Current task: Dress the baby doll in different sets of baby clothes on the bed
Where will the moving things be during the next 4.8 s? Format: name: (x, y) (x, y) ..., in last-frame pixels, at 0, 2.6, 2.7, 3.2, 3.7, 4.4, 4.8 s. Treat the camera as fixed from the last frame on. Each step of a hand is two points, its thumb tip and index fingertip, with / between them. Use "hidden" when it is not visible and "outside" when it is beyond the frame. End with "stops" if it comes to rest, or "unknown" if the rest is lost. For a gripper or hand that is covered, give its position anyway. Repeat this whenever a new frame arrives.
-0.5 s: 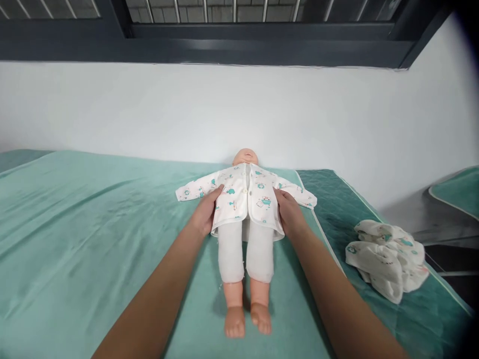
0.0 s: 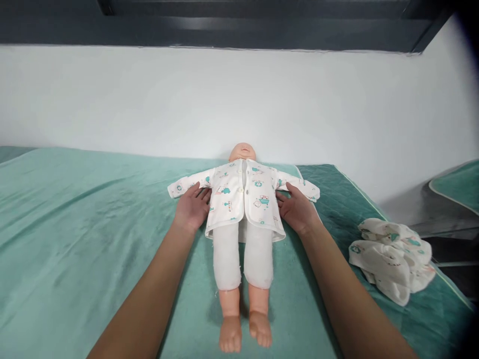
left hand: (202, 184)/(204, 183) (217, 190)/(216, 188) (219, 190)/(221, 189) (229, 201)/(232, 196) (245, 221)/(244, 199) (194, 189)/(193, 194) (194, 194)/(182, 188)
right hand: (284, 185)/(279, 184) (269, 199)/(273, 182) (265, 201)/(266, 186) (252, 217)/(253, 190) (257, 225)/(264, 198) (301, 211)/(300, 217) (319, 210)/(320, 219)

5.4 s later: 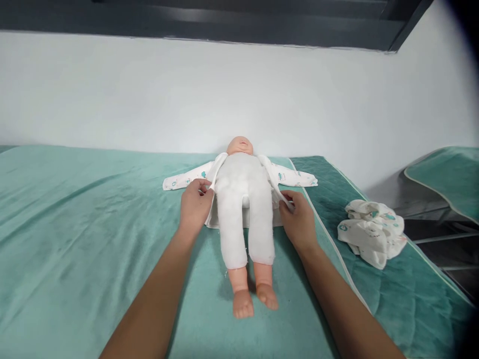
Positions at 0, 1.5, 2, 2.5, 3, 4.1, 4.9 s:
left hand: (210, 191)/(211, 185) outside/(261, 349) unknown

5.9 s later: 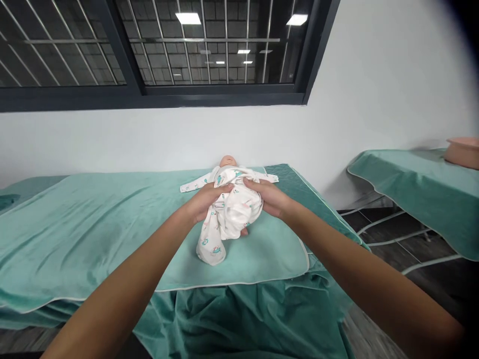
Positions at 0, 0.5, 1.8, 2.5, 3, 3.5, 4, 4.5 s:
white printed baby pants: (231, 211) (239, 237) (236, 217) (237, 215) (235, 212) (231, 209) stops
left hand: (235, 188)/(240, 188) (245, 222)/(243, 222) (238, 200)/(241, 195) (239, 196)/(242, 191) (239, 191)/(240, 188) (231, 185)/(232, 186) (227, 192)/(227, 190) (225, 186)/(228, 186)
right hand: (243, 182)/(236, 184) (246, 224)/(244, 222) (254, 204)/(253, 199) (253, 193)/(252, 188) (250, 192)/(250, 185) (231, 187)/(231, 190) (229, 191)/(224, 189) (230, 185)/(226, 187)

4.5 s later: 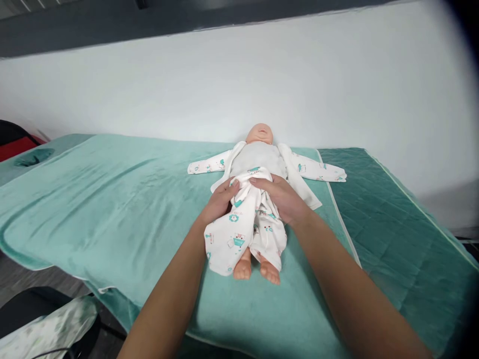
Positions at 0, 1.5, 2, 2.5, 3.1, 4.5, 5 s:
white printed baby pants: (247, 221) (252, 234) (253, 231) (253, 232) (253, 242) (257, 265) (251, 262)
left hand: (241, 181)/(249, 178) (239, 208)/(243, 203) (232, 208)/(238, 201) (234, 210)/(237, 202) (237, 208)/(237, 204) (239, 298)/(236, 280) (220, 252)/(216, 244)
right hand: (251, 181)/(244, 181) (243, 216)/(236, 199) unknown

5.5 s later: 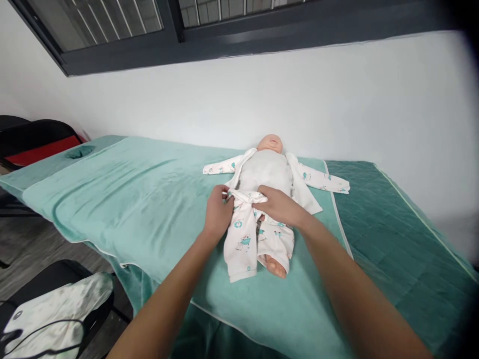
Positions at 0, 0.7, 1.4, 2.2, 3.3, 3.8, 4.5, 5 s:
white printed baby jacket: (269, 177) (269, 177) (266, 173) (265, 175) (262, 164) stops
white printed baby pants: (255, 230) (256, 229) (256, 230) (256, 230) (256, 235) (256, 233) (260, 219) (261, 221)
left hand: (231, 199)/(230, 195) (232, 205)/(229, 206) (237, 161)/(236, 163) (230, 165)/(226, 167) (246, 200)/(248, 199) (248, 191)/(247, 197) (243, 165)/(241, 171) (247, 168)/(243, 174)
right hand: (255, 205)/(261, 204) (260, 196)/(260, 192) (292, 170)/(293, 173) (316, 184)/(317, 182) (258, 202)/(269, 204) (257, 209)/(271, 205) (288, 177)/(293, 181) (289, 172)/(293, 175)

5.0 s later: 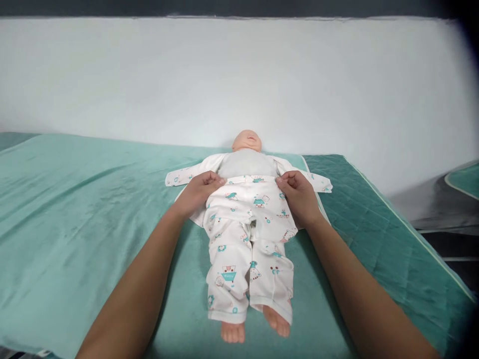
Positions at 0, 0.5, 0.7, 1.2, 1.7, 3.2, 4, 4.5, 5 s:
white printed baby pants: (250, 242) (250, 243) (249, 241) (251, 242) (250, 243) (248, 248) (249, 251) stops
left hand: (227, 180)/(222, 187) (216, 197)/(215, 189) (216, 184)/(212, 180) (228, 188)/(228, 190) (225, 192)/(232, 180) (226, 204)/(233, 193) (228, 200)/(234, 191) (229, 193)/(229, 184) (238, 196)/(238, 189)
right hand: (278, 180)/(282, 181) (279, 196)/(279, 189) (282, 191)/(281, 184) (272, 199)/(276, 193) (279, 203)/(280, 190) (274, 204)/(275, 195) (275, 203)/(278, 194) (276, 198)/(277, 193) (272, 200)/(272, 194)

